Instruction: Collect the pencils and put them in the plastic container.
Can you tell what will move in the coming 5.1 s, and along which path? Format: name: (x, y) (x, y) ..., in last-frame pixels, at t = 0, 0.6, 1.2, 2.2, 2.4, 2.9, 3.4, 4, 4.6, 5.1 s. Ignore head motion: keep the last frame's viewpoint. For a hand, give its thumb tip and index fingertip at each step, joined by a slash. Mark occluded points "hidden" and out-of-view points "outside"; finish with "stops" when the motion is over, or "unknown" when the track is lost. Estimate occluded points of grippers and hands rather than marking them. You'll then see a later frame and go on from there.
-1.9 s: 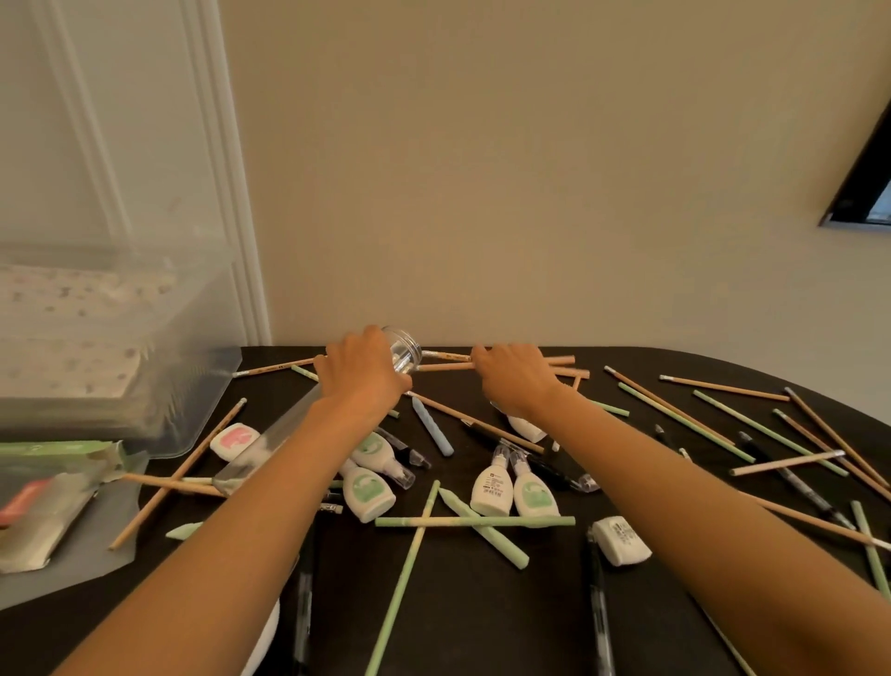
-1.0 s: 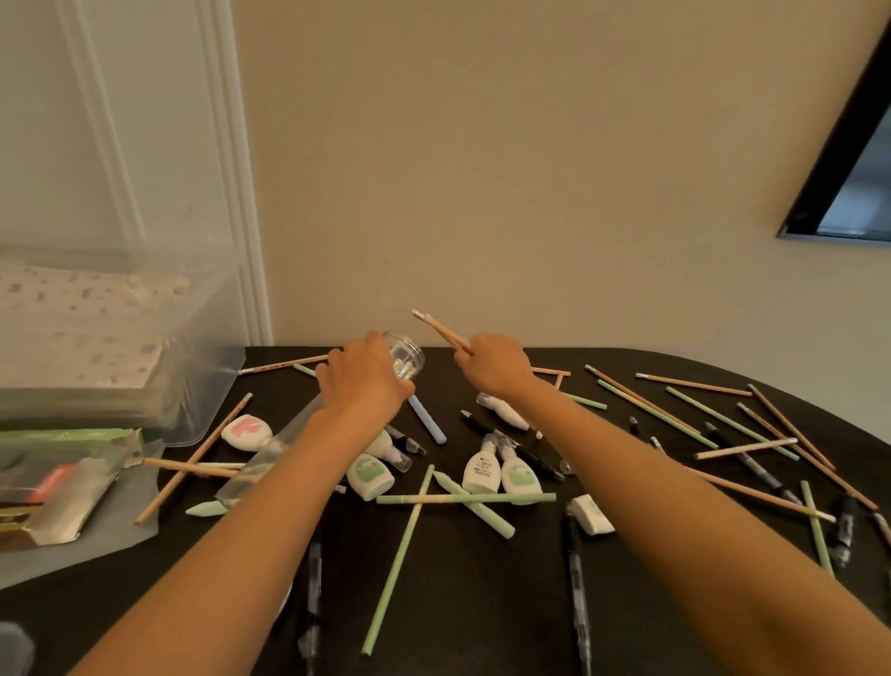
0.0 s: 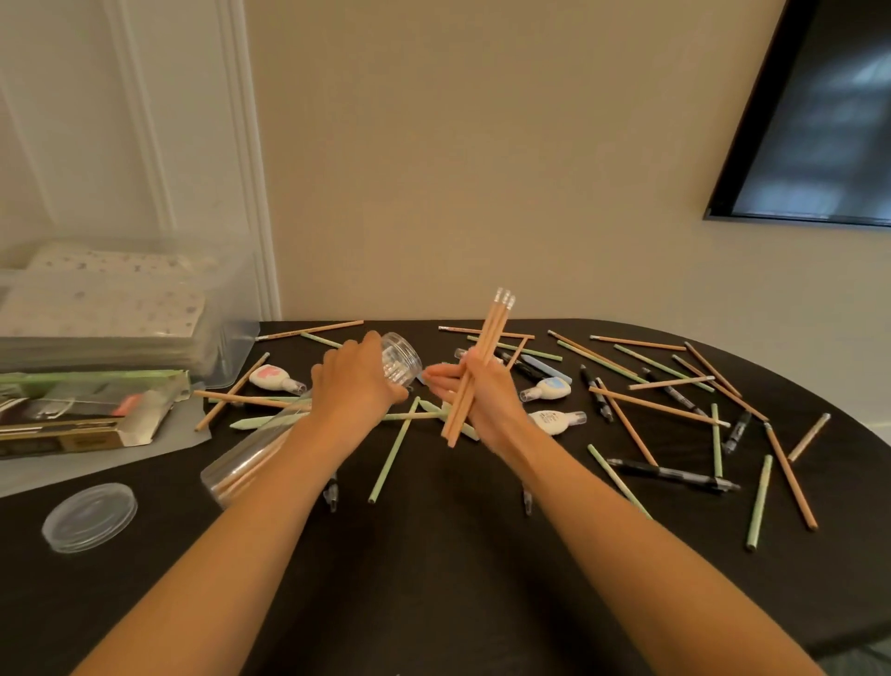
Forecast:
clear plastic pencil jar: (312, 421) (357, 421) (401, 412) (498, 389) (498, 392) (469, 388) (409, 404) (350, 410) (297, 436) (171, 434)
bunch of three wooden pencils: (477, 367) (481, 324) hidden hidden hidden hidden hidden hidden hidden hidden
pair of wooden pencils: (643, 414) (643, 414) (643, 414) (646, 420) (636, 424) (624, 406) (568, 317) hidden hidden hidden
wooden pencil: (251, 400) (251, 400) (251, 400) (251, 400) (251, 400) (251, 400) (251, 400) (251, 400) (251, 400) (286, 404)
left hand: (409, 390)/(380, 344) (459, 404)/(440, 347) (485, 387)/(458, 352) (569, 372)/(545, 335) (568, 375)/(544, 338) (546, 373)/(521, 331) (501, 392)/(481, 355) (443, 383)/(417, 342) (365, 376)/(325, 348) (223, 348)/(179, 345)
right hand: (465, 353)/(447, 359) (455, 324)/(448, 314) (520, 335)/(499, 348) (647, 414)/(615, 396) (644, 414)/(612, 387) (607, 390)/(614, 398) (564, 307)/(556, 312) (466, 334)/(438, 343) (412, 337)/(389, 350) (282, 398)/(292, 395)

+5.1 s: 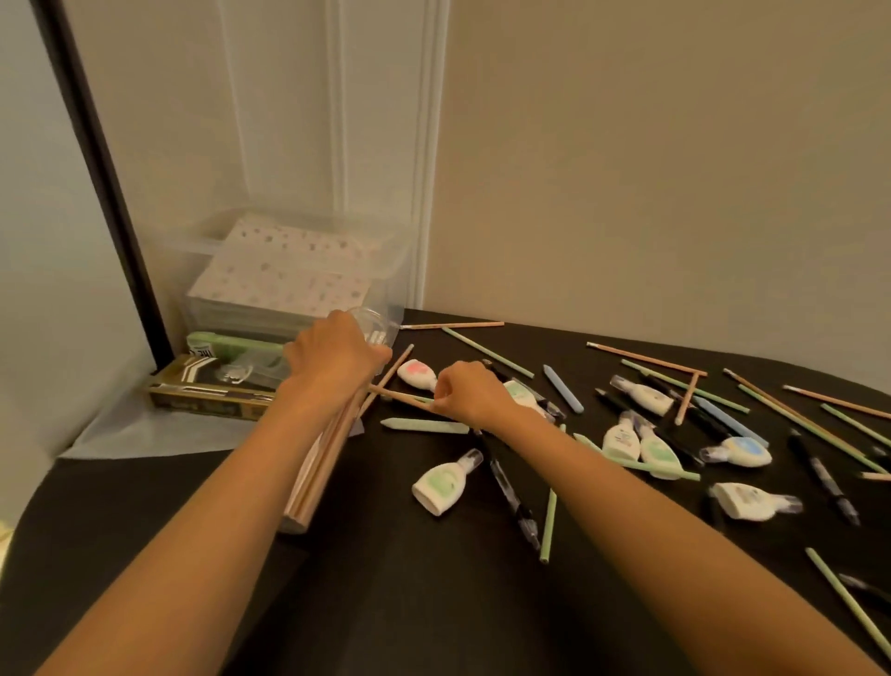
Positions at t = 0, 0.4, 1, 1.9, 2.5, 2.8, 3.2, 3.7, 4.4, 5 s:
clear plastic pencil jar: (331, 422) (320, 415) (327, 411) (478, 419) (521, 440) (505, 433) (454, 408) (420, 356) (533, 378) (562, 388)
wooden pencil: (425, 403) (439, 364) (405, 359) (624, 349) (596, 357) hidden hidden hidden hidden hidden
wooden pencil: (386, 381) (386, 381) (404, 371) (644, 369) (614, 367) hidden hidden hidden hidden hidden
wooden pencil: (452, 325) (452, 325) (452, 325) (452, 325) (452, 325) (452, 325) (452, 325) (457, 325) (696, 352) (684, 354)
wooden pencil: (686, 399) (686, 399) (686, 399) (686, 399) (686, 399) (686, 399) (686, 399) (686, 399) (686, 399) (688, 357)
left hand: (388, 344)/(347, 333) (375, 337)/(342, 338) (380, 332)/(343, 321) (584, 398)/(549, 353) (624, 410)/(580, 355) (597, 401)/(558, 357) (513, 341)/(473, 324) (460, 295)/(435, 285) (590, 323)/(557, 299) (625, 336)/(588, 311)
right hand: (430, 401)/(437, 398) (429, 364)/(419, 352) (420, 381)/(403, 362) (636, 359)/(617, 345) (635, 341)/(683, 282) (585, 348)/(579, 336) (548, 341)/(548, 348) (474, 329)/(463, 322) (676, 358)/(682, 362) (678, 357)/(678, 355)

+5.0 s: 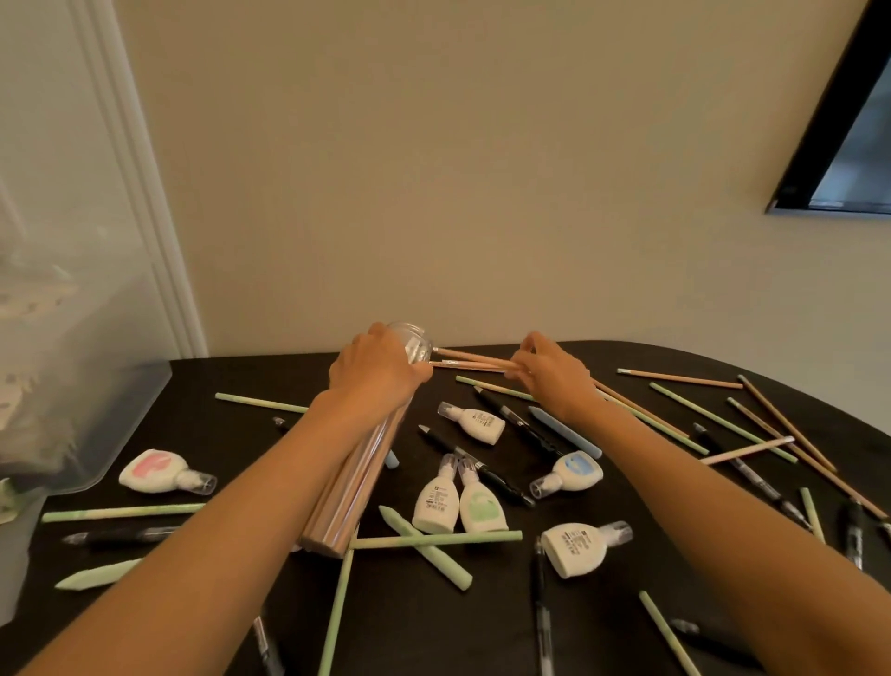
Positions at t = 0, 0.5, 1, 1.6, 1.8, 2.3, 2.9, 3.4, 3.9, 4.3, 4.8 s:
clear plastic pencil jar: (365, 443) (339, 427) (323, 454) (235, 630) (233, 656) (176, 659) (265, 662) (303, 672) (342, 642) (390, 606) (498, 487)
wooden pencil: (508, 364) (490, 361) (468, 354) (429, 518) (429, 527) (494, 431) (507, 447) (495, 442) (532, 460) hidden hidden
wooden pencil: (512, 367) (492, 363) (471, 356) (421, 546) (426, 544) (494, 444) (512, 467) (503, 458) (536, 476) hidden hidden
wooden pencil: (494, 369) (489, 370) (470, 357) (430, 480) (433, 477) (489, 392) (498, 401) (485, 400) (507, 413) hidden hidden
left hand: (430, 363)/(389, 336) (402, 353)/(363, 327) (402, 367)/(360, 332) (358, 505)/(279, 426) (356, 533)/(280, 451) (364, 630)/(350, 496) (434, 624)/(419, 518) (474, 619)/(450, 522) (497, 549)/(439, 498) (530, 518)/(472, 454) (603, 428)/(546, 386)
right hand: (505, 368)/(508, 362) (499, 368)/(495, 362) (451, 351)/(467, 379) (401, 469)/(379, 486) (399, 509)/(374, 514) (475, 390)/(460, 384) (483, 387)/(463, 402) (464, 398)/(444, 399) (541, 390)/(512, 388) (548, 408)/(519, 404) (654, 378)/(619, 380)

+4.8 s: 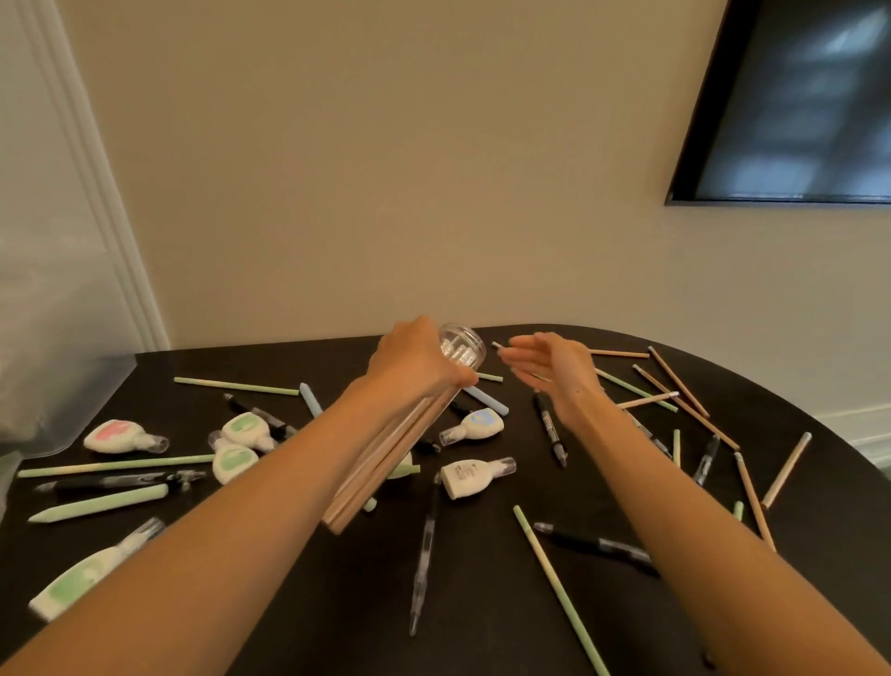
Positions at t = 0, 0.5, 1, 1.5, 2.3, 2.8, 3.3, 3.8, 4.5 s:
clear plastic pencil jar: (400, 428) (445, 390) (478, 365) (479, 370) (502, 418) (479, 425) (381, 434) (260, 481) (218, 495)
wooden pencil: (542, 371) (543, 372) (581, 335) (572, 336) (615, 388) (614, 375) (534, 384) (470, 365) (381, 383)
wooden pencil: (613, 353) (613, 353) (613, 353) (578, 337) (614, 393) (618, 379) (536, 388) (470, 373) (363, 395)
wooden pencil: (646, 400) (646, 400) (646, 400) (646, 400) (612, 406) (588, 360) (516, 384) (466, 373) (355, 401)
left hand: (480, 375)/(442, 348) (507, 347)/(476, 326) (535, 325)/(504, 302) (535, 334)/(509, 313) (576, 372)/(537, 345) (554, 373)/(515, 350) (469, 365)/(425, 329) (355, 390)/(317, 355) (310, 401)/(274, 371)
right hand: (534, 338)/(507, 342) (540, 370)/(548, 371) (573, 337)/(572, 330) (558, 342)/(550, 329) (619, 401)/(614, 403) (592, 374)/(587, 359) (511, 381)/(495, 380) (452, 369)/(465, 367) (361, 379)/(353, 415)

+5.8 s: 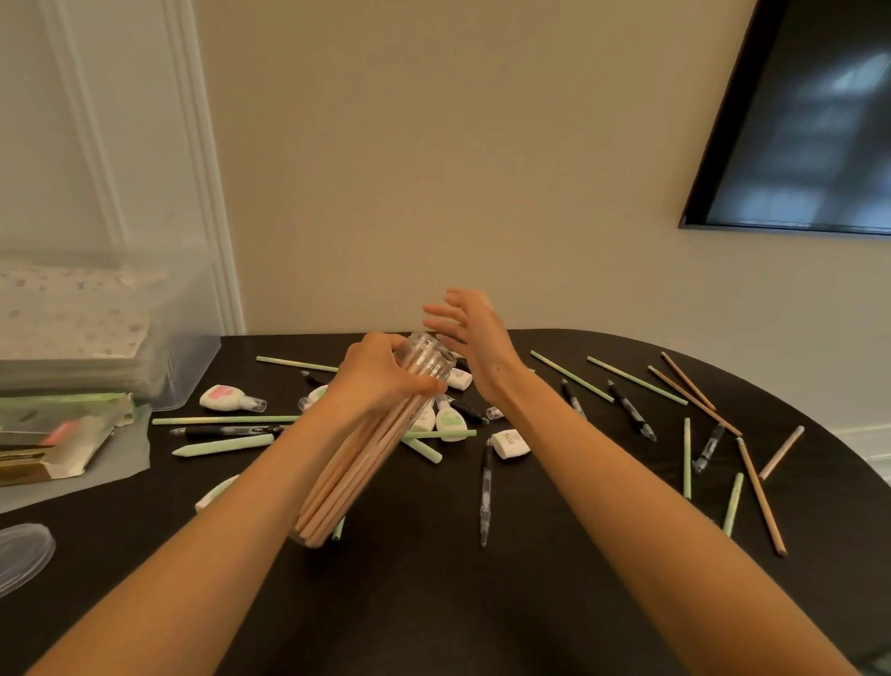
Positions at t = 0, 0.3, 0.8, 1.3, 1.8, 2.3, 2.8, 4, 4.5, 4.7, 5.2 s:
clear plastic pencil jar: (370, 439) (396, 436) (551, 433) (605, 449) (616, 456) (622, 462) (623, 467) (577, 442) (576, 403) (587, 404) (572, 397)
wooden pencil: (781, 453) (781, 453) (781, 453) (781, 476) (739, 486) (737, 483) (748, 444) (609, 383) hidden hidden hidden
wooden pencil: (762, 496) (762, 496) (762, 496) (762, 496) (762, 496) (768, 491) (813, 462) (673, 379) hidden hidden hidden
pair of wooden pencils: (692, 390) (692, 390) (692, 390) (692, 390) (692, 390) (692, 390) (692, 390) (692, 390) (693, 395) (696, 399) (680, 371)
left hand: (448, 382)/(421, 354) (471, 378)/(443, 359) (622, 393)/(577, 362) (675, 411)/(629, 382) (693, 422)/(643, 386) (703, 431)/(652, 390) (709, 444)/(663, 403) (652, 405)/(614, 378) (645, 377)/(606, 351) (647, 375)/(611, 351) (640, 367)/(602, 344)
right hand: (448, 298)/(432, 300) (484, 311)/(450, 328) (706, 394)/(692, 388) (781, 466)/(798, 471) (749, 467)/(767, 480) (739, 454)/(756, 469) (755, 427)/(755, 439) (661, 354)/(630, 354) (678, 381)/(703, 370) (679, 390)/(692, 387) (672, 358)/(675, 368)

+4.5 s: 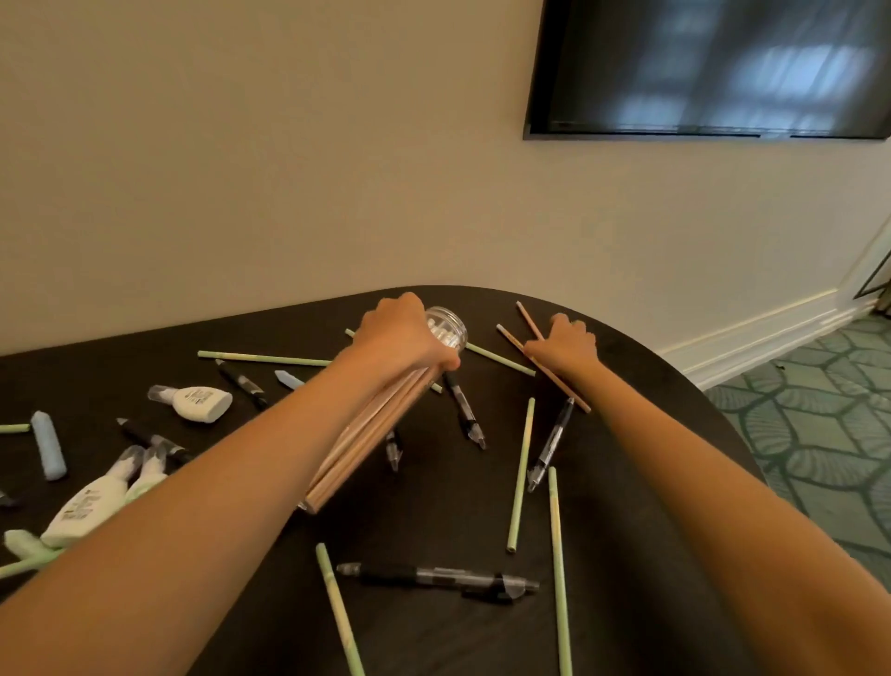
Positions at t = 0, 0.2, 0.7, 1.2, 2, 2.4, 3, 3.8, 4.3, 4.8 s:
clear plastic pencil jar: (379, 411) (400, 404) (363, 409) (59, 593) outside outside outside outside outside outside
pair of wooden pencils: (543, 357) (549, 359) (521, 334) (249, 405) (86, 439) outside outside hidden hidden hidden
left hand: (463, 361)/(419, 326) (473, 352)/(432, 322) (449, 351)/(406, 320) (198, 463)/(130, 423) outside outside outside outside outside outside
right hand: (523, 345)/(553, 324) (529, 352)/(545, 344) (509, 319)/(515, 331) (225, 405)/(235, 412) (42, 453)/(38, 458) outside outside outside outside outside

